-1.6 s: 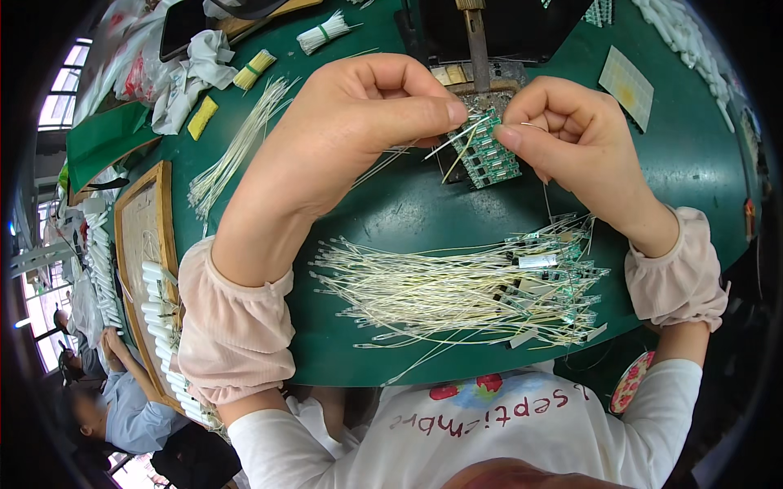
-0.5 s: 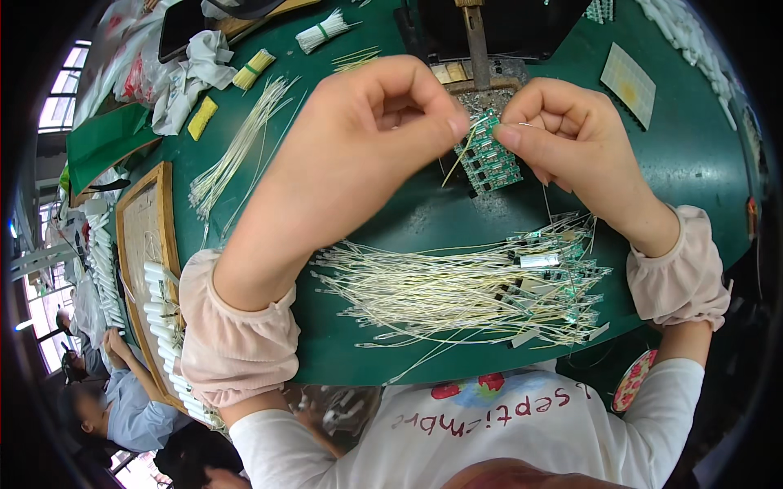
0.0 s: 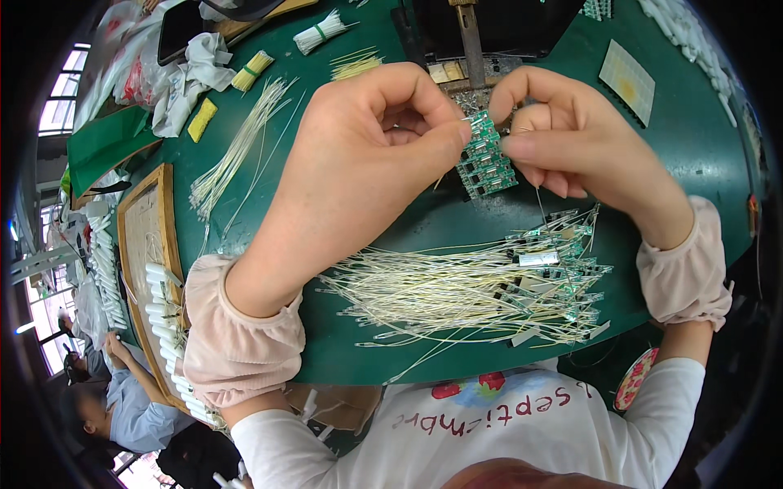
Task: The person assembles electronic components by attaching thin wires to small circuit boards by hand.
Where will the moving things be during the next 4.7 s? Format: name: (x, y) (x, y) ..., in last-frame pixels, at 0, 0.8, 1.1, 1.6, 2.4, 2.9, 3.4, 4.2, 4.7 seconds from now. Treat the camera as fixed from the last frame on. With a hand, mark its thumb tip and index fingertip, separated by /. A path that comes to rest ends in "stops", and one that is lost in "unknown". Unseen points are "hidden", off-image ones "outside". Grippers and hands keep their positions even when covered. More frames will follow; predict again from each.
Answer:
green circuit board panel: (485, 156) (493, 149) (494, 150) (489, 170) (514, 196) (510, 207) (494, 196) (486, 183) (489, 176)
solder wire: (529, 137) (506, 104) (501, 107) (522, 129) (552, 166) (541, 159) (529, 149) (521, 139) (519, 128)
small circuit board with wires: (475, 122) (477, 112) (478, 113) (480, 132) (499, 176) (495, 176) (478, 167) (470, 156) (476, 145)
left hand: (462, 137)/(449, 140) (463, 120)/(452, 120) (466, 119)/(455, 119) (468, 150)/(457, 152) (463, 193)/(461, 179) (448, 204)/(456, 168) (442, 179)/(436, 161) (440, 181)/(447, 147) (449, 155)/(444, 142)
right hand: (509, 137)/(509, 127) (515, 100)/(526, 104) (513, 102)/(526, 106) (500, 149)/(507, 152) (528, 202)/(541, 194) (525, 197)/(537, 202) (507, 184)/(519, 189) (496, 170)/(508, 177) (496, 160)/(506, 165)

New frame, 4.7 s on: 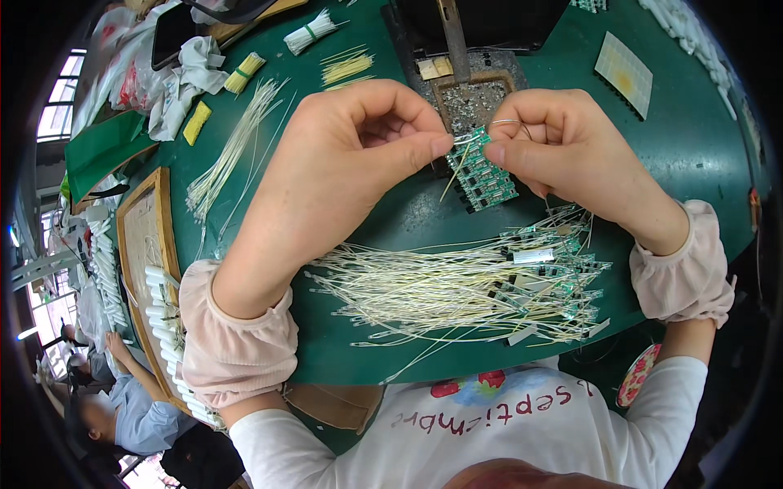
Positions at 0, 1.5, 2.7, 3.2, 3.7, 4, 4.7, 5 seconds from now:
green circuit board panel: (482, 171) (492, 134) (496, 187) (507, 205) (550, 163) (525, 181) (493, 177) (480, 167)
solder wire: (511, 121) (520, 75) (529, 147) (550, 165) (582, 105) (546, 124) (512, 120) (505, 114)
small circuit board with wires: (467, 139) (463, 102) (484, 159) (489, 183) hidden hidden hidden hidden
left hand: (440, 150)/(434, 137) (446, 110)/(441, 110) (450, 189)/(452, 177) (452, 208)/(454, 186) (485, 303)/(489, 294) (375, 149)/(376, 138) (346, 84)/(346, 75) (333, 78)/(334, 69)
right hand: (488, 154)/(499, 159) (496, 100)/(498, 105) (512, 182)/(516, 175) (526, 201)/(536, 195) (562, 151)/(581, 154) (535, 163)/(552, 168) (500, 158)/(515, 165) (487, 147)/(499, 156)

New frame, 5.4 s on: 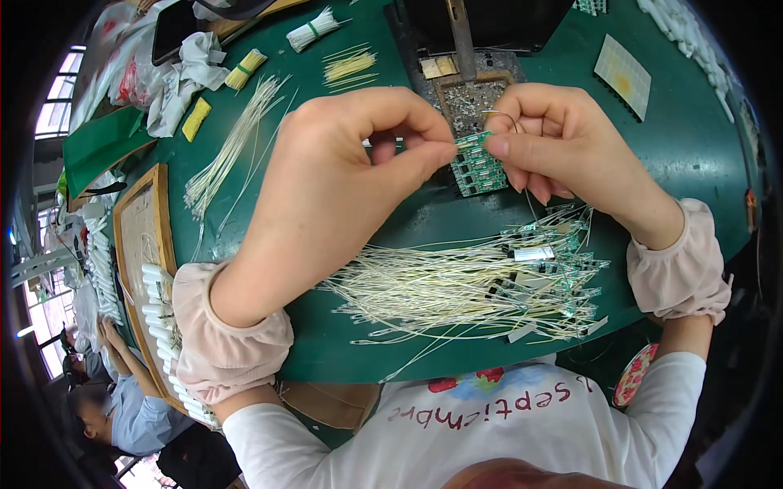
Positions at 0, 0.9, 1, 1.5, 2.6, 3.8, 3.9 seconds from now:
green circuit board panel: (478, 164) (476, 163) (477, 163) (481, 171) (478, 126) (470, 179) (471, 173)
solder wire: (504, 115) (506, 114) (505, 114) (508, 122) (492, 99) (488, 153) (485, 147)
short yellow wire: (462, 145) hidden hidden hidden hidden (443, 180) (440, 179)
left hand: (431, 155)/(427, 146) (450, 161)/(447, 155) (454, 164)/(451, 158) (448, 167)/(447, 163) (447, 122)/(436, 117) (433, 185)/(439, 165) (420, 174)/(426, 153)
right hand: (489, 145)/(495, 151) (490, 145)/(495, 144) (490, 146)/(495, 148) (488, 151)/(502, 155) (509, 94)/(512, 99) (484, 180)/(490, 177) (486, 172)/(493, 171)

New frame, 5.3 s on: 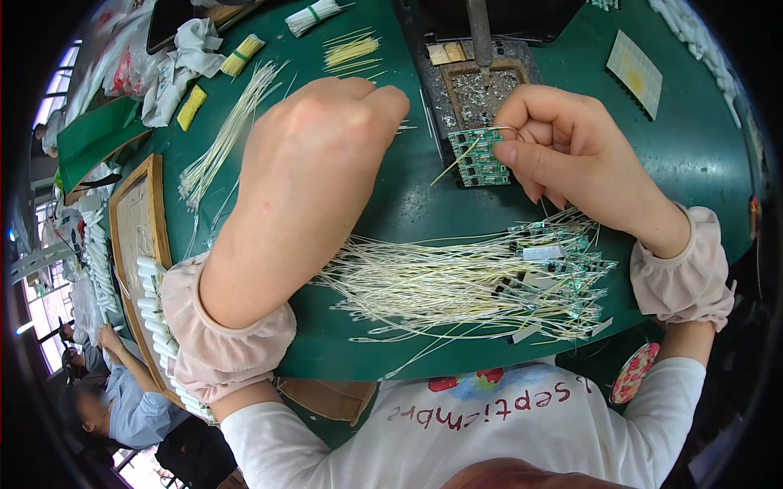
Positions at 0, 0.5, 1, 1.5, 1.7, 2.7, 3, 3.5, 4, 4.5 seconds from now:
green circuit board panel: (480, 158) (481, 150) (478, 158) (472, 127) (477, 118) (473, 125) (480, 122) (472, 129) (469, 157) (463, 169)
solder wire: (504, 128) (513, 120) (509, 124) (502, 97) (499, 88) (493, 86) (491, 85) (491, 101) (499, 131) (492, 142)
short yellow wire: (454, 163) hidden hidden hidden hidden hidden hidden hidden hidden (436, 180)
short white wire: hidden hidden (463, 131) hidden hidden hidden hidden hidden hidden (433, 165)
long white wire with LED: (232, 192) (232, 192) (232, 192) (232, 192) (232, 192) (232, 192) (232, 192) (232, 192) (232, 192) (256, 140)
left hand: (374, 130)/(373, 124) (434, 151)/(444, 135) (450, 148)/(445, 143) (453, 121)/(445, 117) (456, 110)/(445, 106) (455, 113)/(442, 109) (460, 109)/(448, 105) (452, 119)/(437, 116) (448, 146)/(438, 144) (242, 182)/(230, 169)
right hand: (499, 154)/(507, 153) (499, 145)/(505, 146) (496, 155)/(501, 153) (512, 101)/(512, 106) (514, 89)/(520, 100) unknown

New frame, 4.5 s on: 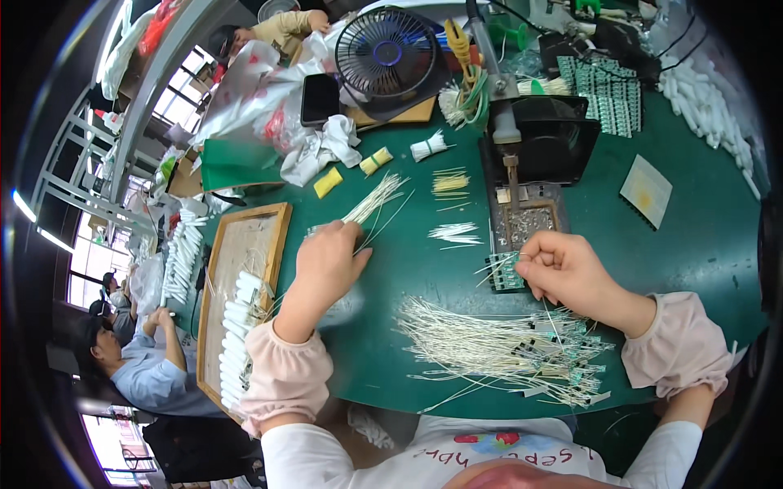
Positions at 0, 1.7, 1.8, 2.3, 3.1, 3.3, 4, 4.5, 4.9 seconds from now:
green circuit board panel: (507, 271) (509, 269) (510, 270) (510, 271) (511, 269) (514, 265) (518, 259) stops
solder wire: (526, 256) (548, 307) (550, 309) (549, 310) (551, 308) (552, 304) (540, 244) stops
short white wire: (489, 267) (489, 266) (492, 265) (492, 267) (493, 265) (496, 260) (512, 249) (502, 252) (494, 254)
long white wire with LED: (382, 225) (402, 283) (396, 285) (398, 268) (308, 282) (316, 282) hidden hidden hidden
left hand: (361, 249)/(356, 237) (384, 284)/(386, 280) (377, 284)/(380, 277) (392, 266)/(388, 254) (424, 270)/(427, 263) (470, 261)/(464, 253) (500, 249)/(497, 245) (502, 252)/(496, 249) (508, 251)/(503, 249)
right hand: (522, 268)/(525, 272) (522, 264)/(526, 268) (523, 266)/(527, 269) (523, 267)/(528, 270) (524, 267)/(530, 269) (526, 262)/(532, 265) (529, 257)/(534, 260) stops

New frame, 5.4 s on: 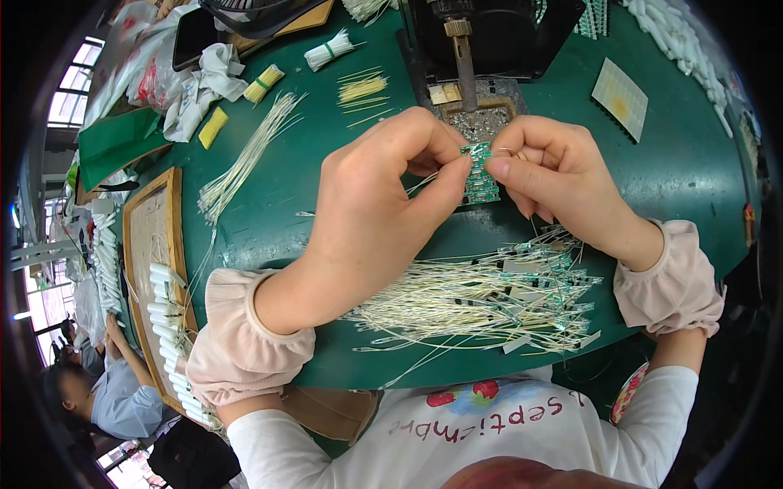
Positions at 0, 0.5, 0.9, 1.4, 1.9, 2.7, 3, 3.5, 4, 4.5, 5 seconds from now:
green circuit board panel: (480, 174) (481, 175) (478, 166) (482, 156) (481, 159) (479, 165) (478, 165) (480, 160) (479, 165) (477, 168) (480, 174)
solder wire: (507, 150) (506, 150) (498, 134) (491, 126) (492, 125) (497, 141) (497, 141) (498, 139) (495, 142) (498, 146) (500, 154)
left hand: (456, 169)/(450, 164) (455, 169)/(447, 165) (457, 156)/(444, 155) (458, 144)/(445, 143) unknown
right hand: (493, 165)/(496, 175) (491, 165)/(498, 174) (508, 135)/(512, 147) (504, 127)/(511, 136) (510, 121)/(515, 133) (490, 155)/(497, 161) (489, 151)/(501, 159) (492, 149)/(503, 154) (488, 156)/(499, 158) (490, 157)/(499, 160) (492, 166)/(501, 166)

